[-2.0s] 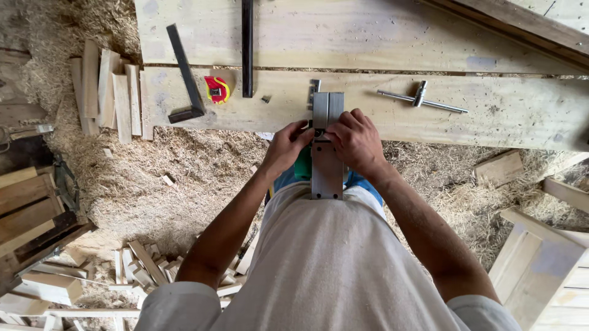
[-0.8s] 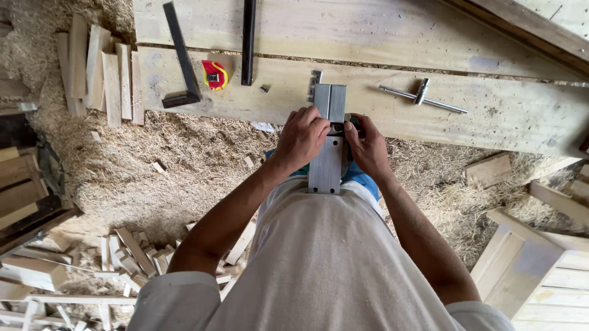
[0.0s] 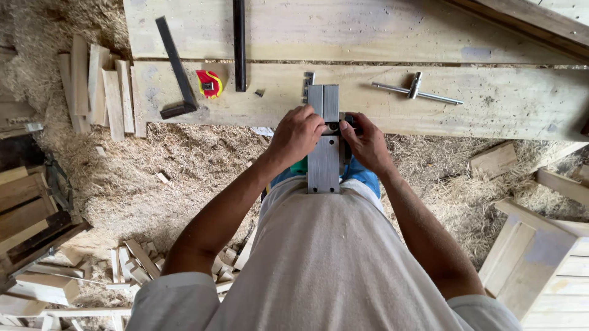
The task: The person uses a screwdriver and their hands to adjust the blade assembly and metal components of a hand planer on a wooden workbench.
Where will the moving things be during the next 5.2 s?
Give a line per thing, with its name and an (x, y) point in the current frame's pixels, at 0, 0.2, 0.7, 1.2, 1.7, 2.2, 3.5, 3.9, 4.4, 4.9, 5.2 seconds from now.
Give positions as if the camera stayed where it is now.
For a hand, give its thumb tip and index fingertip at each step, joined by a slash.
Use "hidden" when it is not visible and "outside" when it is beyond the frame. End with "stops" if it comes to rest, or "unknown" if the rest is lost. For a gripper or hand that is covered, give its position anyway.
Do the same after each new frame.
green and silver electric hand planer: (323, 139) (322, 142) (323, 142) (324, 140) (338, 141) (335, 143) (337, 142) (333, 142) (337, 144) stops
chrome T-handle socket wrench: (415, 91) (415, 91) (415, 91) (414, 93) (372, 109) (348, 132) (344, 131) (325, 138) (341, 138) (327, 133) (338, 138)
left hand: (325, 130)/(319, 129) (322, 132)/(321, 132) (323, 133)/(325, 130) (307, 121)/(300, 113) (333, 123)/(324, 114) (336, 127)/(317, 109) (335, 129)/(318, 108) (332, 128)/(315, 105) (336, 129)/(318, 107) stops
right hand: (343, 126)/(344, 119) (345, 127)/(347, 116) (374, 107)/(383, 93) (402, 104)/(409, 86) (382, 120)/(377, 113) (375, 144)/(344, 141) (374, 137)/(347, 140) (339, 143)/(334, 132) (364, 145)/(345, 144) (337, 139)/(332, 133) (353, 141)/(346, 139)

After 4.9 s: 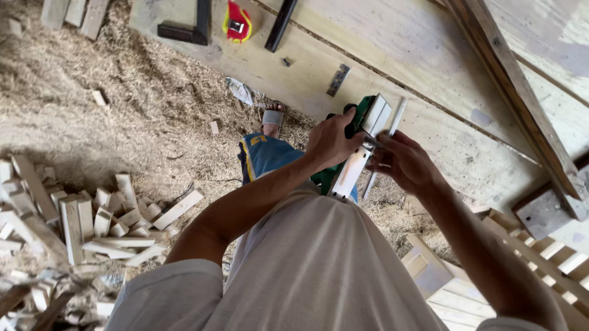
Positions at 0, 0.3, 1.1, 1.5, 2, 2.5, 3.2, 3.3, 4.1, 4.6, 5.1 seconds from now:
chrome T-handle socket wrench: (381, 145) (380, 152) (373, 143) (372, 151) (376, 149) (376, 162) (371, 139) (371, 133) (381, 150) (370, 144) (374, 150)
right hand: (374, 151)/(369, 142) (381, 156)/(375, 152) (372, 150)/(364, 146) (367, 154)/(365, 143) (366, 150)/(370, 150) (361, 169)/(367, 163) (371, 142)/(366, 134) (371, 137)/(365, 135) (373, 156)/(379, 142) (363, 144)/(365, 135) (360, 155)/(369, 138)

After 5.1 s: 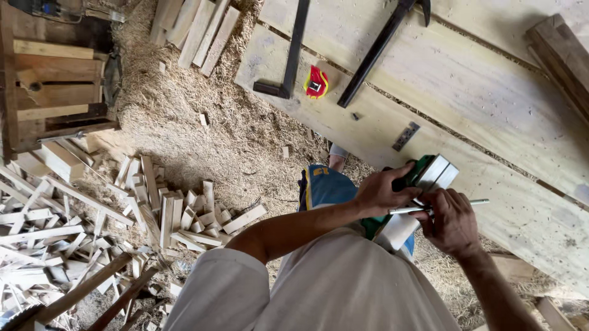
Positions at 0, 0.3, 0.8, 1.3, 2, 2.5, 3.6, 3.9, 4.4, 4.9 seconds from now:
chrome T-handle socket wrench: (425, 207) (423, 207) (428, 211) (494, 201) stops
left hand: (418, 194)/(411, 161) (418, 197)/(411, 161) (415, 189)/(410, 163) (416, 194)/(414, 167) (415, 188)/(414, 167) (409, 189)/(409, 173) (409, 193)/(405, 188) stops
right hand: (410, 209)/(423, 194) (406, 208)/(425, 199) (425, 212)/(434, 203) (481, 198)/(508, 191) (447, 200)/(438, 195) (449, 203)/(438, 198) (444, 206)/(442, 193) stops

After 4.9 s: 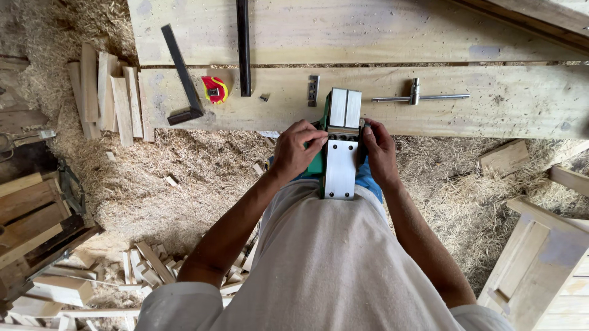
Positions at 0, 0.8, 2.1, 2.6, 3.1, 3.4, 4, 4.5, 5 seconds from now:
green and silver electric hand planer: (341, 144) (340, 150) (326, 148) stops
metal try square with dark handle: (186, 80) (188, 85) (379, 140) (398, 148) (407, 149) (405, 147) (412, 139) (412, 158) (414, 162)
left hand: (324, 142)/(323, 138) (204, 97)/(178, 93) (313, 142)/(312, 139) (314, 147)/(313, 143) (315, 150)/(314, 143) (316, 152)/(315, 145) stops
right hand: (367, 130)/(361, 122) (377, 128)/(374, 120) (342, 140)/(348, 135) (353, 144)/(350, 143) (346, 142)/(347, 145) (342, 142)/(347, 143) (349, 141)/(351, 141) (350, 146)/(347, 145) (363, 146)/(354, 147)

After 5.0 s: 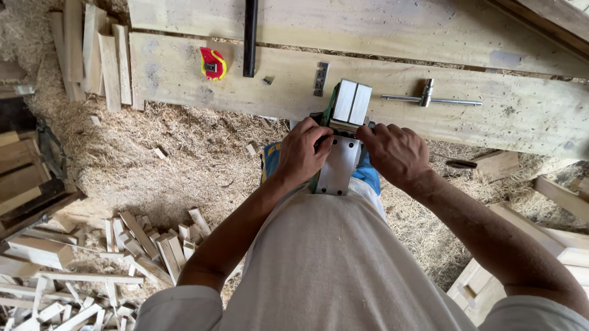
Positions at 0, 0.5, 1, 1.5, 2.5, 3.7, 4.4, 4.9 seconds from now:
metal try square with dark handle: (433, 158) (430, 155) (430, 143) (441, 162) (439, 138) (456, 159) (450, 169) (448, 165)
left hand: (330, 139)/(328, 134) (330, 138)/(328, 132) (330, 137)/(328, 132) (329, 138)/(328, 133) (333, 136)/(328, 124) (326, 124)/(322, 115) (333, 151)/(331, 125) (337, 150)/(334, 123)
right hand: (376, 135)/(367, 136) (365, 138)/(366, 138) (364, 132)/(360, 133) (385, 142)/(379, 141) (376, 126)/(369, 126) (382, 138)/(381, 143) (391, 145)/(383, 145) (384, 139)/(385, 146)

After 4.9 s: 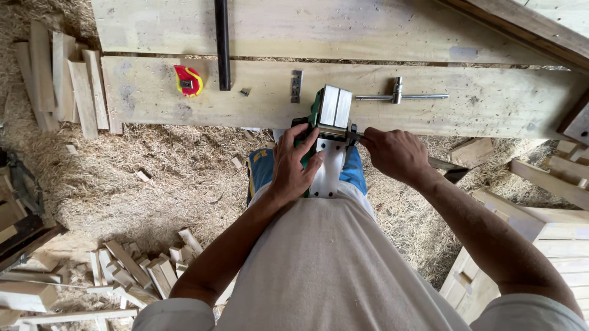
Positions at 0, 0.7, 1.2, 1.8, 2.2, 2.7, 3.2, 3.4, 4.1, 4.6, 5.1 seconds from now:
metal try square with dark handle: (431, 162) (391, 162) (414, 147) (413, 143) (412, 143) (405, 171) (420, 150) (422, 156) (416, 178) (438, 103) (438, 72)
right hand: (368, 141)/(369, 148) (346, 137)/(346, 137) (348, 137)/(350, 137) (343, 135)/(340, 132) (345, 138)/(344, 137) (338, 138)/(339, 140) (345, 143)/(355, 139) (345, 146)/(354, 142) (336, 142)/(338, 143) (485, 55)/(463, 62) (506, 63)/(531, 57)

